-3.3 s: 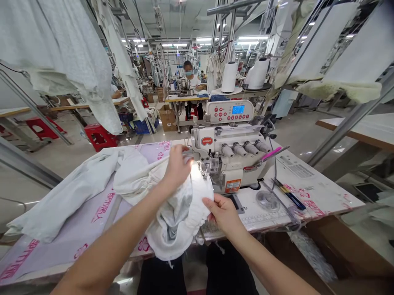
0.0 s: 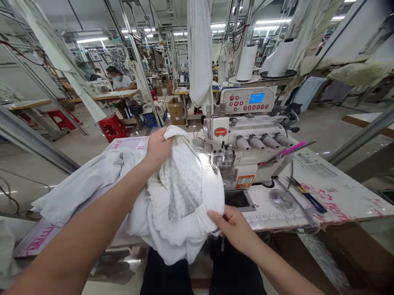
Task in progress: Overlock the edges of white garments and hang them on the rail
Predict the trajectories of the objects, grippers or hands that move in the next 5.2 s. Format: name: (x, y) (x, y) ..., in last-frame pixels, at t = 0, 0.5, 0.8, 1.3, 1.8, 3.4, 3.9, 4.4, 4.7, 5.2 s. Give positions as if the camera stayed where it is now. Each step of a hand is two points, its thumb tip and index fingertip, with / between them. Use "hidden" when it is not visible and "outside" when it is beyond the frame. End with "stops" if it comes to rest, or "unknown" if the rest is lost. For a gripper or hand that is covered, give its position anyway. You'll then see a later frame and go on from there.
white garment with elastic waistband: (157, 193) (158, 200) (161, 227) (157, 223) (153, 217) (153, 224) (154, 212) (152, 202) (148, 191) (156, 227)
left hand: (174, 135)/(175, 133) (213, 277)/(202, 288) outside (188, 225)/(180, 206) (166, 205)/(167, 209) (192, 244)/(192, 233) (162, 205)/(165, 202) (158, 168)/(162, 172) (187, 190)/(188, 191) outside
right hand: (210, 214)/(214, 225) (215, 213)/(219, 223) outside outside (213, 281)/outside outside outside (212, 231)/(222, 245) (212, 198)/(219, 210) (206, 229)/(213, 245)

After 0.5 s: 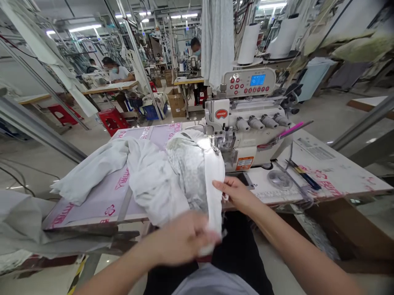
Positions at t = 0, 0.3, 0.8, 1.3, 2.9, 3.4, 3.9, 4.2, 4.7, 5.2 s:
white garment with elastic waistband: (163, 176) (167, 200) (163, 196) (160, 190) (161, 196) (160, 188) (158, 179) (154, 169) (163, 199) (161, 201)
left hand: (214, 233)/(204, 243) outside (191, 200)/(183, 185) (171, 180)/(171, 184) (195, 212)/(195, 206) (167, 183)/(169, 182) (162, 150)/(166, 154) (190, 168)/(190, 170) (205, 276)/(201, 281) (204, 218)/(207, 212)
right hand: (215, 186)/(219, 196) (211, 269)/(216, 289) (215, 258)/(221, 278) (214, 238)/(214, 253) (210, 255)/(215, 274) (211, 248)/(214, 266) (213, 201)/(221, 213) (212, 174)/(219, 186) (207, 199)/(213, 213) (211, 264)/(220, 283)

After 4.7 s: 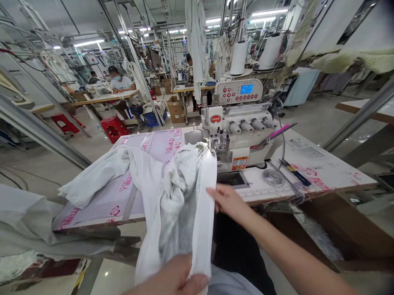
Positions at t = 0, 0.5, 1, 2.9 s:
left hand: (204, 260)/(202, 269) (203, 212)/(206, 207) (177, 175)/(176, 186) (199, 199)/(199, 201)
right hand: (206, 194)/(212, 208) (210, 250)/(218, 268) (211, 240)/(208, 249) (212, 245)/(219, 268)

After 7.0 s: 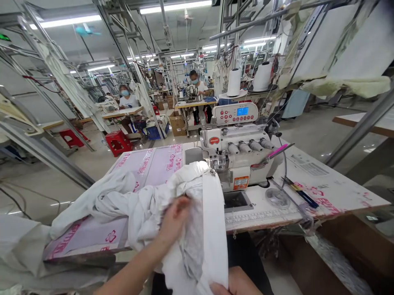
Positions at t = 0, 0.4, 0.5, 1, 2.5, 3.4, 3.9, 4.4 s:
white garment with elastic waistband: (169, 213) (168, 210) (168, 208) (168, 194) (168, 211) (170, 197) (168, 206) (162, 191)
left hand: (194, 213)/(193, 212) (171, 186)/(167, 195) (170, 182)/(166, 192) (171, 163)/(170, 169) (177, 191)/(169, 202) (220, 252)/(215, 263) (179, 203)/(179, 206) (189, 183)/(188, 172)
right hand: (210, 287)/outside (212, 271)/(222, 287) (212, 267)/(223, 283) (212, 218)/(224, 234) (216, 257)/(224, 278) (211, 216)/(215, 231) (210, 242)/(222, 271) (206, 205)/(213, 225)

